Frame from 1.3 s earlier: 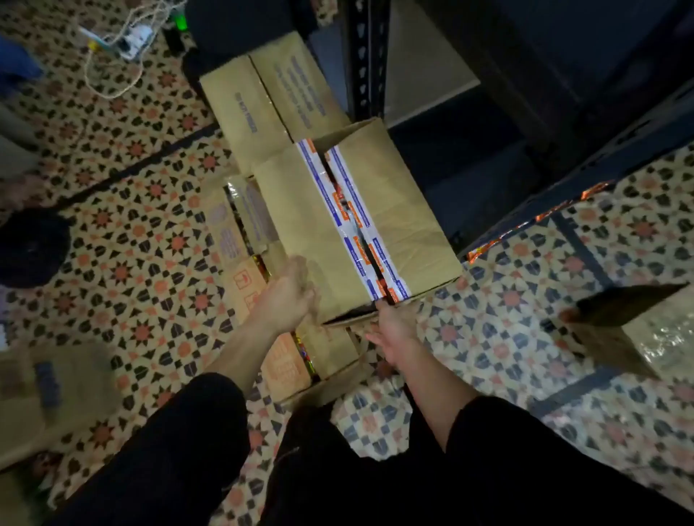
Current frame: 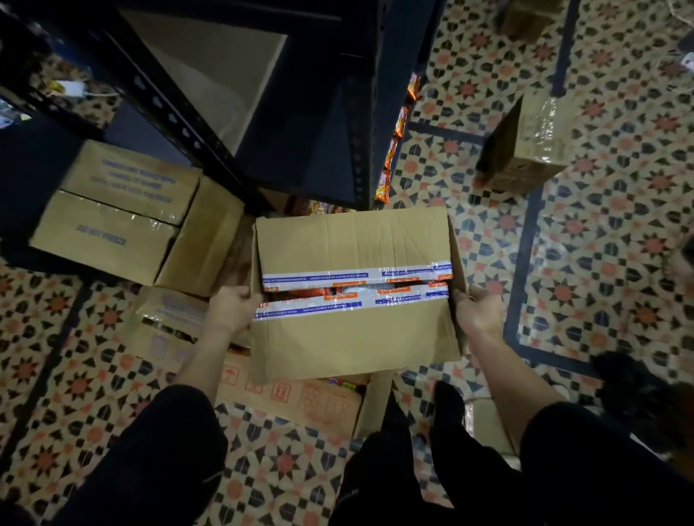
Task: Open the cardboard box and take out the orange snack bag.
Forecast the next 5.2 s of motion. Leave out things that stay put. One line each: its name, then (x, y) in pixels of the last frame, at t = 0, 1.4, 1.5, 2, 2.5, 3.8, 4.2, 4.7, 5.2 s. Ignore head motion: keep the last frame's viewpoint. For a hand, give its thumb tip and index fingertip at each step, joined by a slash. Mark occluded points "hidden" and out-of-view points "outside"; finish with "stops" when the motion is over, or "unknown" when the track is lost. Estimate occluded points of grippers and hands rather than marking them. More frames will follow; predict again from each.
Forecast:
cardboard box with striped tape: (356, 293) (644, 179) (648, 154) (636, 38) outside outside (518, 0) (504, 8) (505, 11)
left hand: (257, 299)/(253, 315) (515, 162)/(522, 182) (521, 137)/(529, 154) (527, 27)/(534, 33) outside outside (473, 12)/(478, 18) (462, 16)/(468, 21) (469, 11)/(467, 20)
right hand: (461, 291)/(454, 290) outside outside outside outside outside outside outside outside

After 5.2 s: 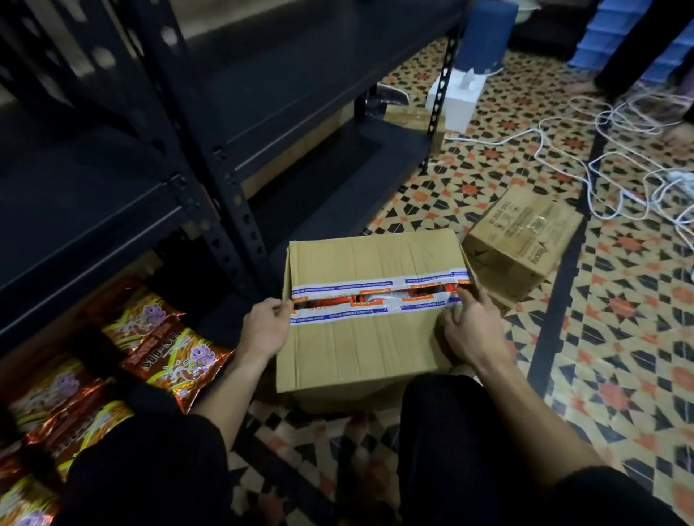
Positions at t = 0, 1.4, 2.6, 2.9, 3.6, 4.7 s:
cardboard box with striped tape: (374, 314) (386, 317) (399, 339) (397, 322) (394, 359) (395, 336)
left hand: (291, 300)/(291, 311) (280, 313)/(287, 312) (297, 358)/(301, 323) (302, 346)/(303, 320) (297, 348)/(287, 333) (299, 335)/(299, 312)
right hand: (447, 309)/(454, 292) (358, 319)/(371, 300) (371, 397)/(372, 372) (380, 376)/(381, 362) (356, 406)/(368, 425) (403, 224)/(407, 192)

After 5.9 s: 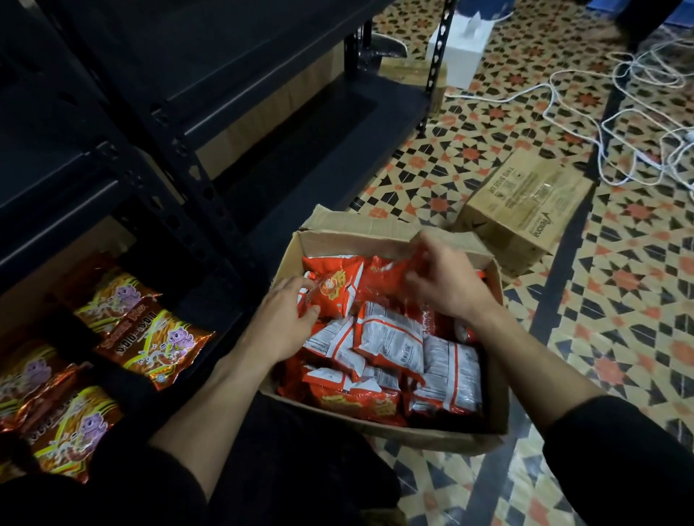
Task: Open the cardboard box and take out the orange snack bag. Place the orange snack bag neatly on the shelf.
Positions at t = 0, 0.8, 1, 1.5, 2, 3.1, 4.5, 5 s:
orange snack bag: (334, 285) (337, 275) (337, 276) (352, 299) (356, 329) outside outside outside
orange snack bag: (334, 344) (334, 344) (334, 344) (334, 344) (342, 367) (45, 293) outside outside
orange snack bag: hidden (404, 303) (418, 311) (409, 311) (404, 312) (156, 174) outside outside
orange snack bag: (388, 339) (441, 373) (436, 382) (426, 383) (425, 385) (210, 326) outside outside
left hand: (317, 302)/(312, 279) (349, 286)/(325, 267) (355, 306)/(328, 282) (344, 291)/(350, 299) (354, 337)/(341, 339) outside outside outside
right hand: (404, 278)/(408, 254) (403, 313)/(417, 287) (411, 315)/(426, 302) (402, 317)/(416, 299) (400, 318)/(419, 298) (129, 192)/(155, 158) outside outside

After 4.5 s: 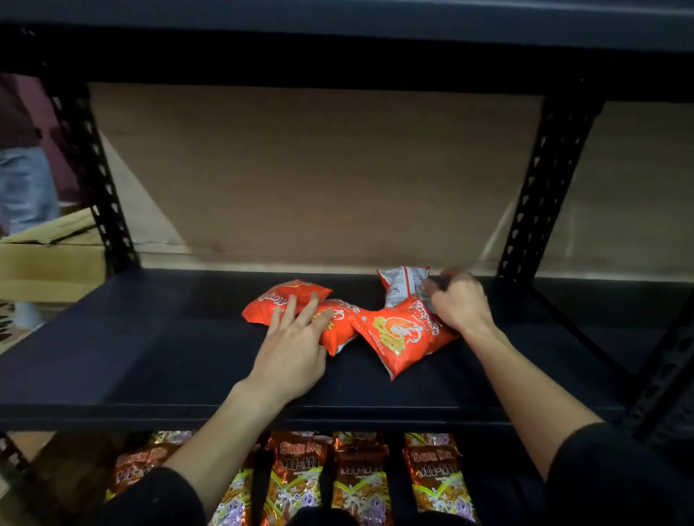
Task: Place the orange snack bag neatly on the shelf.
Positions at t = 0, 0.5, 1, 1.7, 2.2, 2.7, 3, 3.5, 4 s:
orange snack bag: (337, 324) (351, 321) (355, 314) (335, 313) stops
orange snack bag: (404, 285) (408, 290) (408, 290) (416, 285) (446, 304) (453, 312) (447, 306) (456, 301) (462, 282)
orange snack bag: (401, 334) (415, 338) (466, 327) (498, 315) (505, 306) (523, 309) (525, 308) (518, 307) (505, 283)
left hand: (317, 338)/(329, 299) (352, 319)/(349, 309) (372, 307)/(364, 284) (417, 298)/(404, 272) (435, 276)/(430, 283) (443, 300)/(452, 297) (444, 300)/(435, 292) (459, 300)/(445, 281) (473, 286)/(454, 267)
right hand: (425, 281)/(436, 283) (425, 339)/(425, 304) (490, 320)/(474, 290) (495, 328)/(499, 295) (506, 321)/(513, 287) (521, 325)/(531, 299) (522, 321)/(529, 300) (520, 318)/(523, 295) (509, 291)/(512, 275)

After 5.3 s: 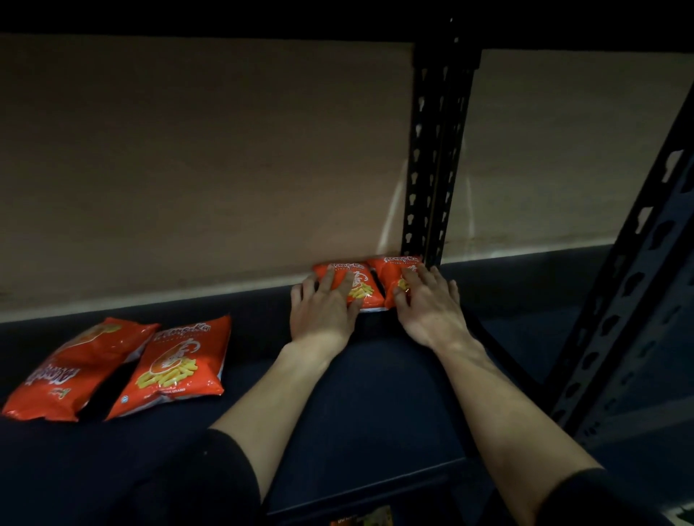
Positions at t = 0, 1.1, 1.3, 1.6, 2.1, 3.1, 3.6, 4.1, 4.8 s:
orange snack bag: (78, 369) (74, 367) (82, 357) (78, 363) (121, 344) (192, 315) (204, 309) (205, 307) (193, 315)
orange snack bag: (173, 367) (195, 355) (195, 352) (242, 340) (293, 301) (299, 292) stops
left hand: (360, 295)/(349, 267) (96, 373)/(74, 336) (73, 378)/(58, 352) (98, 386)/(72, 349) (119, 379)/(141, 324) (197, 315)/(212, 304) (213, 313)/(211, 291) (222, 315)/(221, 293) (214, 324)/(210, 298)
right hand: (397, 286)/(408, 264) (171, 419)/(178, 367) (119, 421)/(128, 356) (225, 397)/(193, 353) (256, 337)/(273, 306) (265, 313)/(280, 290) (264, 314)/(278, 289) (264, 317)/(280, 291) (270, 322)/(285, 298)

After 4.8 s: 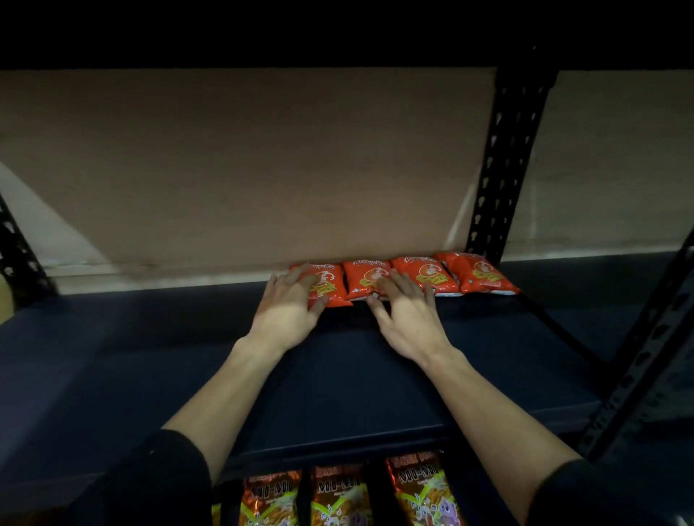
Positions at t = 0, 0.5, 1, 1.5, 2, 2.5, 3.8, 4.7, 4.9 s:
orange snack bag: (318, 284) (338, 297) stops
left hand: (326, 295)/(318, 275) (439, 408)/(435, 380) outside outside outside outside outside outside outside/(617, 479)
right hand: (371, 296)/(378, 278) (509, 407)/(508, 375) outside outside outside outside outside outside outside

